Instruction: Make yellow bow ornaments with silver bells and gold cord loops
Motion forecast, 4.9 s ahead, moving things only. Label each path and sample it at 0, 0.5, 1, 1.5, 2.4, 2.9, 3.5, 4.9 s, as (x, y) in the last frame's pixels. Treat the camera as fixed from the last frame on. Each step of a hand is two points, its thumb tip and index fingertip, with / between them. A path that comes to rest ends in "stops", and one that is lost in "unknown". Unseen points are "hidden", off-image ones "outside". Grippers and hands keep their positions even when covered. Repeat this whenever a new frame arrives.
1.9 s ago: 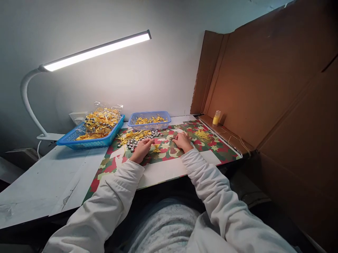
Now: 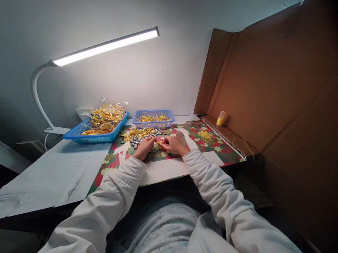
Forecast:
yellow bow with silver bell and gold cord loop: (158, 144) (160, 147) (160, 142) (160, 137) (160, 139) (161, 140) (160, 140) (161, 143)
left hand: (157, 137)/(157, 142) (150, 141)/(147, 140) (149, 141)/(149, 139) (160, 137)/(158, 139) (158, 138)/(160, 139) (158, 141)/(158, 142) (159, 140)/(158, 145) (160, 142)/(157, 141)
right hand: (161, 145)/(164, 146) (168, 141)/(170, 140) (160, 143)/(160, 145) (160, 135)/(162, 138) (161, 141)/(163, 143) (161, 141)/(165, 144) (161, 141)/(166, 145) (165, 140)/(168, 147)

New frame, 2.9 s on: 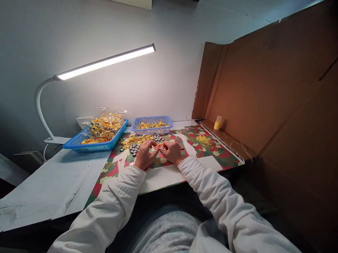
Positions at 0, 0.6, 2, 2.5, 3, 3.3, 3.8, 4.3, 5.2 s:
yellow bow with silver bell and gold cord loop: (160, 146) (159, 147) (160, 150) (157, 175) (159, 182) (158, 182) (159, 184) (162, 176) (162, 176)
pink thread snips: (181, 148) (181, 148) (181, 148) (181, 148) (181, 148) (181, 148) (181, 148) (173, 144) (177, 173)
left hand: (157, 147)/(156, 148) (158, 147)/(157, 151) (158, 149)/(155, 148) (153, 171)/(153, 172) (153, 176)/(150, 178) (152, 179)/(153, 184) (153, 176)/(154, 191) (157, 173)/(153, 176) (159, 177)/(152, 181)
right hand: (159, 147)/(164, 151) (160, 147)/(165, 151) (163, 147)/(166, 154) (163, 169)/(164, 178) (167, 173)/(169, 185) (167, 177)/(167, 184) (166, 173)/(171, 190) (173, 146)/(176, 145) (176, 175)/(185, 180)

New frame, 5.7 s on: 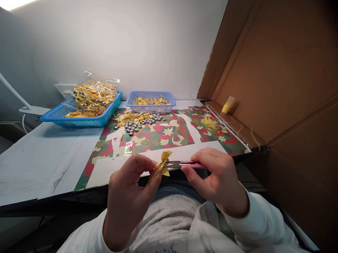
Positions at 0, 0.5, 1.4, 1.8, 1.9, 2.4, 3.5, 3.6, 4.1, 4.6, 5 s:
yellow bow with silver bell and gold cord loop: (164, 163) (165, 163) (165, 169) (166, 170) (165, 170) (165, 173) (166, 176) (166, 176) (167, 174) (168, 169) (169, 171)
left hand: (160, 168)/(153, 170) (160, 169)/(159, 174) (156, 171)/(156, 172) (156, 173)/(158, 172) (156, 173)/(158, 172) (155, 170)/(156, 170) (157, 174)/(160, 173) (156, 174)/(160, 174) (158, 172)/(161, 178) (163, 174)/(158, 178) (162, 173)/(157, 180)
right hand: (183, 167)/(192, 172) (184, 166)/(192, 171) (184, 167)/(193, 171) (182, 163)/(194, 170) (182, 162)/(192, 170) (183, 166)/(194, 168) (183, 167)/(198, 168) (183, 168)/(197, 169) (185, 168)/(195, 169) (187, 168)/(197, 167) (187, 174)/(197, 170)

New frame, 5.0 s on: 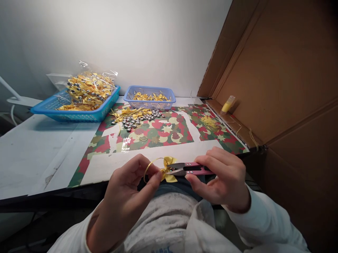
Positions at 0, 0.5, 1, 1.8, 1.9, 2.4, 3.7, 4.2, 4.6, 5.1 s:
pink thread snips: (190, 169) (194, 193) (183, 192) (188, 196) (186, 193) (190, 191) (190, 169) (189, 169) (189, 167) (189, 165)
left hand: (160, 172)/(156, 179) (163, 172)/(158, 169) (164, 170)/(166, 169) (170, 173)/(167, 169) (170, 174)/(167, 170) (170, 175)/(168, 177) (165, 176)/(161, 178) (164, 178)/(162, 181) (164, 178)/(162, 182) (165, 178)/(160, 184)
right hand: (187, 173)/(197, 169) (173, 172)/(191, 185) (170, 174)/(183, 184) (172, 180)/(188, 187) (172, 180)/(188, 186) (172, 178)/(189, 186) (187, 176)/(201, 173) (185, 171)/(200, 175) (183, 169)/(199, 173) (183, 168)/(201, 171)

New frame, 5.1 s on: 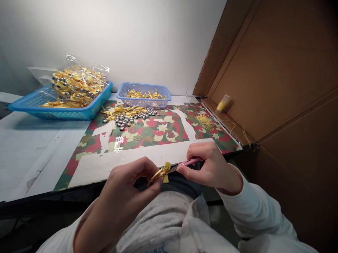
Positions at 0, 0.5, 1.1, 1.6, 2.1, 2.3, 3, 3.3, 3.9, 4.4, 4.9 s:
yellow bow with silver bell and gold cord loop: (165, 171) (165, 171) (167, 174) (160, 145) (156, 115) (155, 121) (154, 122) (153, 123) hidden hidden hidden
pink thread snips: (185, 164) (188, 158) (190, 154) (174, 133) (181, 134) (181, 134) (181, 134) (181, 134) (181, 134) (181, 134) hidden
left hand: (160, 177)/(155, 184) (160, 174)/(156, 176) (165, 171)/(163, 163) (158, 146)/(154, 145) (152, 120)/(153, 123) (151, 123)/(151, 124) (153, 120)/(148, 128) (152, 121)/(146, 128) (136, 109)/(133, 115) (113, 104)/(110, 109) (120, 107)/(117, 111)
right hand: (178, 167)/(196, 170) (186, 161)/(199, 164) (192, 152)/(196, 161) (174, 131)/(175, 131) (159, 120)/(160, 124) (158, 122)/(161, 127) (157, 121)/(163, 126) (155, 122)/(160, 128) (148, 113)/(149, 115) (142, 131)/(143, 130) (146, 118)/(147, 115)

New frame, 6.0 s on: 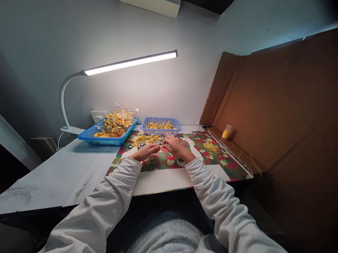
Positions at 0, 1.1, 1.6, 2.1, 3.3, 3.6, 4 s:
left hand: (162, 146)/(158, 153) (159, 145)/(159, 149) (160, 146)/(161, 148) stops
right hand: (163, 144)/(163, 146) (160, 147)/(161, 146) (161, 148)/(163, 150) (164, 150)/(164, 152) (159, 150)/(161, 150) stops

